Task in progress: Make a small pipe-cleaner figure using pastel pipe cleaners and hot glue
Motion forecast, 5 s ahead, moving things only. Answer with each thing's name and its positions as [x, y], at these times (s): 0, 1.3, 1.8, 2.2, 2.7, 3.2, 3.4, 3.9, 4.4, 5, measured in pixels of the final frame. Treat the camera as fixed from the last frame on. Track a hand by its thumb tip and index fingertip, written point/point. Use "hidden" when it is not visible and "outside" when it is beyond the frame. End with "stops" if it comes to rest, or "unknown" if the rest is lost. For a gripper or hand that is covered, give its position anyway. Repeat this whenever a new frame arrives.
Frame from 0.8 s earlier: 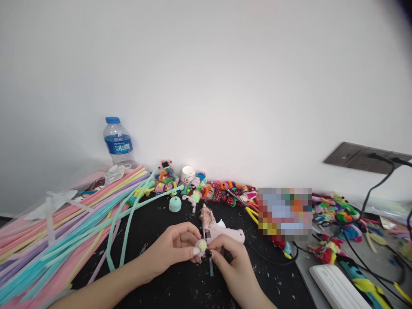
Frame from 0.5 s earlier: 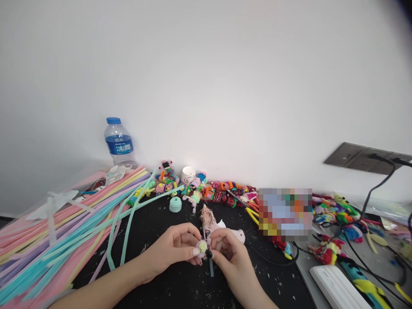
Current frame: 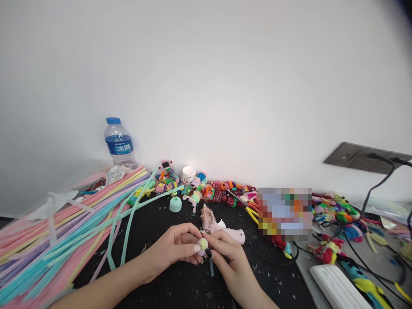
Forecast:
left hand: [203, 248]/[203, 242] [203, 247]/[200, 241] [203, 246]/[201, 239] [204, 244]/[200, 235] [203, 248]/[197, 242] [202, 249]/[196, 245] [203, 249]/[195, 245] [203, 252]/[194, 245] [199, 259]/[194, 246] [202, 258]/[199, 246]
right hand: [210, 250]/[199, 234] [209, 247]/[200, 242] [210, 248]/[203, 237] [212, 249]/[206, 239] [210, 248]/[207, 243] [210, 249]/[208, 245] [209, 249]/[208, 246] [208, 249]/[208, 247] [206, 256]/[208, 255] [208, 255]/[212, 259]

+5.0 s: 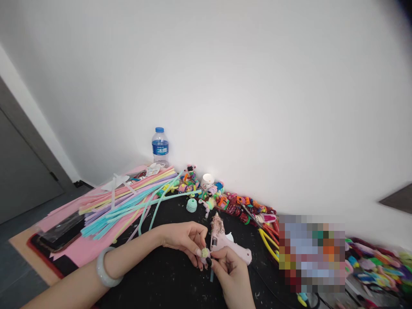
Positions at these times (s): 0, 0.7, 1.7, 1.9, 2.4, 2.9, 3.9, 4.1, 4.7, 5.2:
small pink and yellow pipe-cleaner piece: [205, 254] [204, 238] [208, 240] [207, 241] [208, 241] [207, 241] [209, 239] [208, 240] [208, 237] [208, 240]
left hand: [202, 256]/[202, 246] [201, 242]/[201, 232] [205, 242]/[205, 233] [205, 242]/[204, 234] [205, 244]/[204, 234] [204, 244]/[204, 234] [207, 238]/[206, 233] [207, 240]/[205, 234] [211, 234]/[205, 232] [210, 242]/[205, 234]
right hand: [208, 256]/[211, 262] [208, 241]/[207, 239] [213, 244]/[210, 242] stops

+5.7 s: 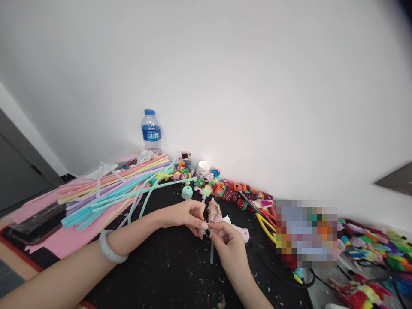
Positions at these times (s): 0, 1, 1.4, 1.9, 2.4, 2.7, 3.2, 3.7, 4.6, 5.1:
small pink and yellow pipe-cleaner piece: [204, 227] [204, 223] [205, 225] [206, 223] [205, 220] [206, 225] [214, 221] [214, 221] [212, 223] [211, 222]
left hand: [207, 229]/[201, 221] [209, 219]/[202, 219] [209, 211]/[203, 218] [208, 209]/[202, 215] [208, 206]/[206, 221] [209, 212]/[202, 221] [209, 205]/[200, 210] [207, 203]/[205, 210] [211, 232]/[210, 229] [213, 235]/[210, 230]
right hand: [209, 230]/[206, 228] [211, 229]/[208, 228] [211, 229]/[208, 227] [213, 227]/[210, 225] [215, 225]/[208, 221] [208, 232]/[205, 225] [214, 226]/[214, 224] [215, 226]/[214, 224] [212, 227]/[215, 231] [214, 226]/[213, 228]

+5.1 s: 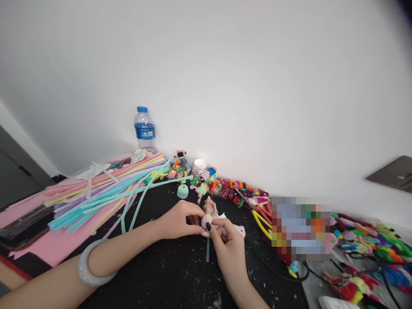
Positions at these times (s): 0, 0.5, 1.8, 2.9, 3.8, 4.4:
small pink and yellow pipe-cleaner piece: [207, 221] [206, 220] [207, 220] [209, 218] [209, 217] [194, 208]
left hand: [209, 234]/[206, 229] [207, 225]/[205, 225] [207, 226]/[204, 226] [207, 221]/[207, 225] [208, 218]/[212, 219] [195, 208]/[196, 208]
right hand: [210, 225]/[209, 227] [213, 225]/[208, 225] [212, 226]/[208, 227] [213, 226]/[210, 229] [215, 224]/[213, 222] [221, 222]/[215, 221]

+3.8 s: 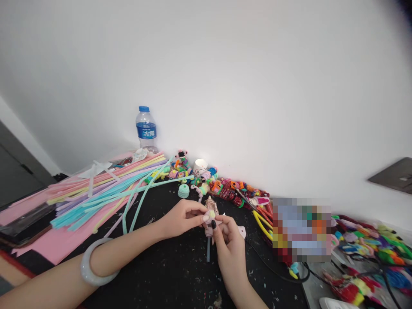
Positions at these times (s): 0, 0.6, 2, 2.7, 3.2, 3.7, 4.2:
small pink and yellow pipe-cleaner piece: [210, 217] [195, 208] [195, 215] stops
mint green pipe cleaner: [144, 194] [144, 194] [144, 194] [146, 203] [160, 211] [214, 228] [220, 229]
left hand: [209, 218]/[212, 219] [196, 208]/[197, 208] unknown
right hand: [215, 224]/[214, 222] [222, 223]/[216, 221] [222, 223]/[215, 226] [222, 223]/[216, 232] [219, 225]/[213, 229] [212, 233]/[205, 226] [212, 228]/[212, 219]

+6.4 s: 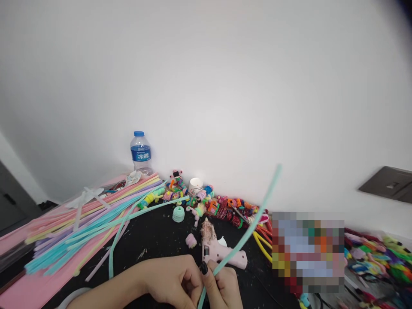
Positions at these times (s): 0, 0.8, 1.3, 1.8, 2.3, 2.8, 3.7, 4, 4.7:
mint green pipe cleaner: [243, 241] [255, 248] [258, 241] [257, 240] [258, 241] [256, 294] [261, 250] [261, 247] [265, 242]
left hand: outside [203, 261]/[197, 260] [203, 268]/[198, 269] [203, 268]/[195, 270] [204, 259]/[199, 267] [203, 235]/[201, 248] [204, 295]/[191, 300] [209, 274]/[202, 275] [203, 255]/[203, 267]

